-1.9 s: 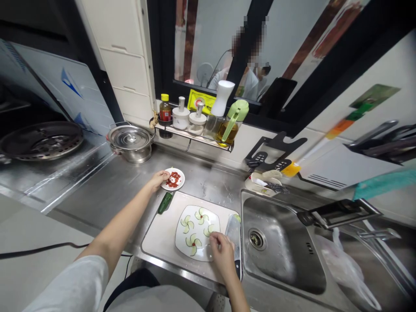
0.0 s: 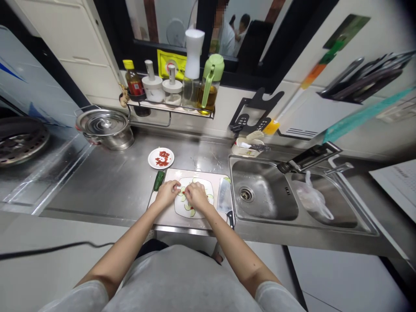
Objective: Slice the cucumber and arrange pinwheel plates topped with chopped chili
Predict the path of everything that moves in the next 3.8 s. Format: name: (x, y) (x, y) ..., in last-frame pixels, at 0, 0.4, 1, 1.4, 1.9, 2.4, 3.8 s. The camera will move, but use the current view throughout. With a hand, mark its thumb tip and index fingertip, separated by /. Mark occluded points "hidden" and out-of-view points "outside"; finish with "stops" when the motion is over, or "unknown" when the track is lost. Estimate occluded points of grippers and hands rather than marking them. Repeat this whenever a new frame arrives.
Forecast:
left hand: (179, 189)/(180, 186) (181, 191)/(182, 186) (181, 191)/(182, 186) (181, 191)/(181, 186) (178, 187)/(179, 184) (173, 199)/(171, 195) (181, 204)/(177, 193)
right hand: (186, 191)/(186, 193) (185, 191)/(186, 193) (185, 191)/(186, 193) (184, 191)/(184, 193) (191, 189)/(189, 190) (228, 203)/(225, 200) (217, 211)/(218, 202)

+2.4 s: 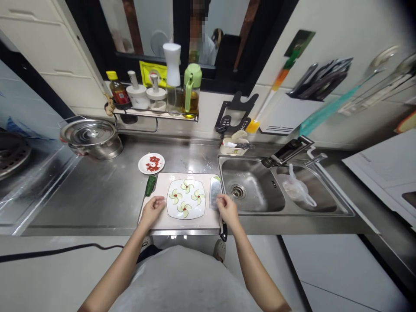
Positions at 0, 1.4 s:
left hand: (165, 202)/(163, 198) (172, 205)/(169, 195)
right hand: (218, 200)/(216, 197) (208, 208)/(209, 200)

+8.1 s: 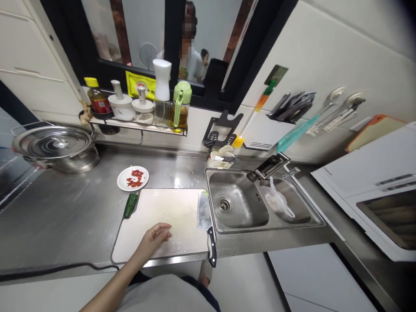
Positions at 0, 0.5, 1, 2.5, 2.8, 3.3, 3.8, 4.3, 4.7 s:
empty square white plate: hidden hidden outside (185, 180) (179, 177) stops
left hand: (168, 229)/(170, 229) (168, 229)/(169, 228) (171, 229)/(171, 226) (163, 231)/(165, 229) (161, 230)/(162, 229) (161, 226)/(162, 226) (160, 226)/(162, 226) (157, 229)/(159, 229) (158, 231)/(160, 231)

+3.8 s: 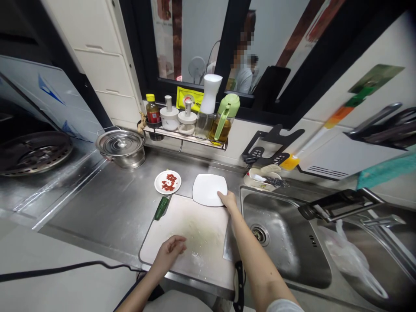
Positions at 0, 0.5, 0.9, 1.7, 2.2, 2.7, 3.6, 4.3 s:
dark green cucumber piece: (162, 208) (162, 208) (162, 208) (162, 208) (162, 206) (169, 214) (185, 241) (185, 241)
cleaver with black handle: (233, 254) (233, 254) (233, 254) (233, 254) (237, 256) (237, 261) (222, 257) (213, 250)
left hand: (185, 242)/(185, 241) (181, 244)/(182, 243) (182, 247)/(183, 246) (168, 222)/(166, 213) (166, 207)/(158, 198) (170, 212)/(169, 203) (186, 244)/(188, 231) (186, 245)/(191, 237)
right hand: (218, 192)/(221, 192) (216, 195)/(225, 197) (217, 195)/(225, 196) (234, 245)/(234, 247) (234, 266)/(240, 256) (236, 269)/(241, 258) (225, 264)/(225, 266) (217, 259)/(217, 258)

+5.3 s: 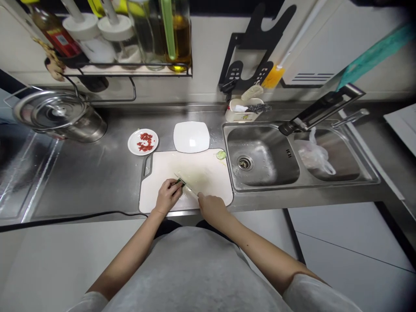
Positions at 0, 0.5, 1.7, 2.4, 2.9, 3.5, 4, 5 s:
cleaver with black handle: (188, 188) (188, 186) (184, 181) (186, 181) (191, 183) (198, 185) (200, 188) (203, 180)
thin cucumber slice: hidden hidden hidden hidden hidden (193, 178) (190, 172) (170, 162)
left hand: (180, 188)/(183, 183) (180, 188)/(182, 185) (180, 188)/(182, 186) (180, 188)/(182, 184) (179, 187)/(182, 184) (183, 175)/(182, 167) (189, 170)/(188, 167) (167, 164)/(167, 160)

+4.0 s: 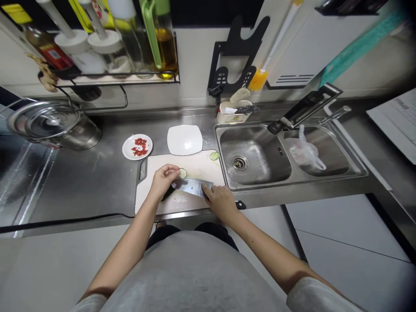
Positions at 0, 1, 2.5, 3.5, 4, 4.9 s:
cleaver with black handle: (194, 188) (197, 180) (182, 187) (179, 182) (180, 182) (184, 178)
thin cucumber slice: (183, 173) (164, 165) stops
left hand: (181, 171)/(181, 169) (161, 167)/(162, 163) (174, 187)/(175, 186) (174, 187)/(175, 186) (174, 187)/(175, 185) (172, 185)/(171, 178)
right hand: (207, 196)/(202, 184) (210, 193)/(208, 186) (197, 201)/(194, 200) (193, 198)/(189, 198) (193, 197)/(189, 197) (194, 191)/(195, 190)

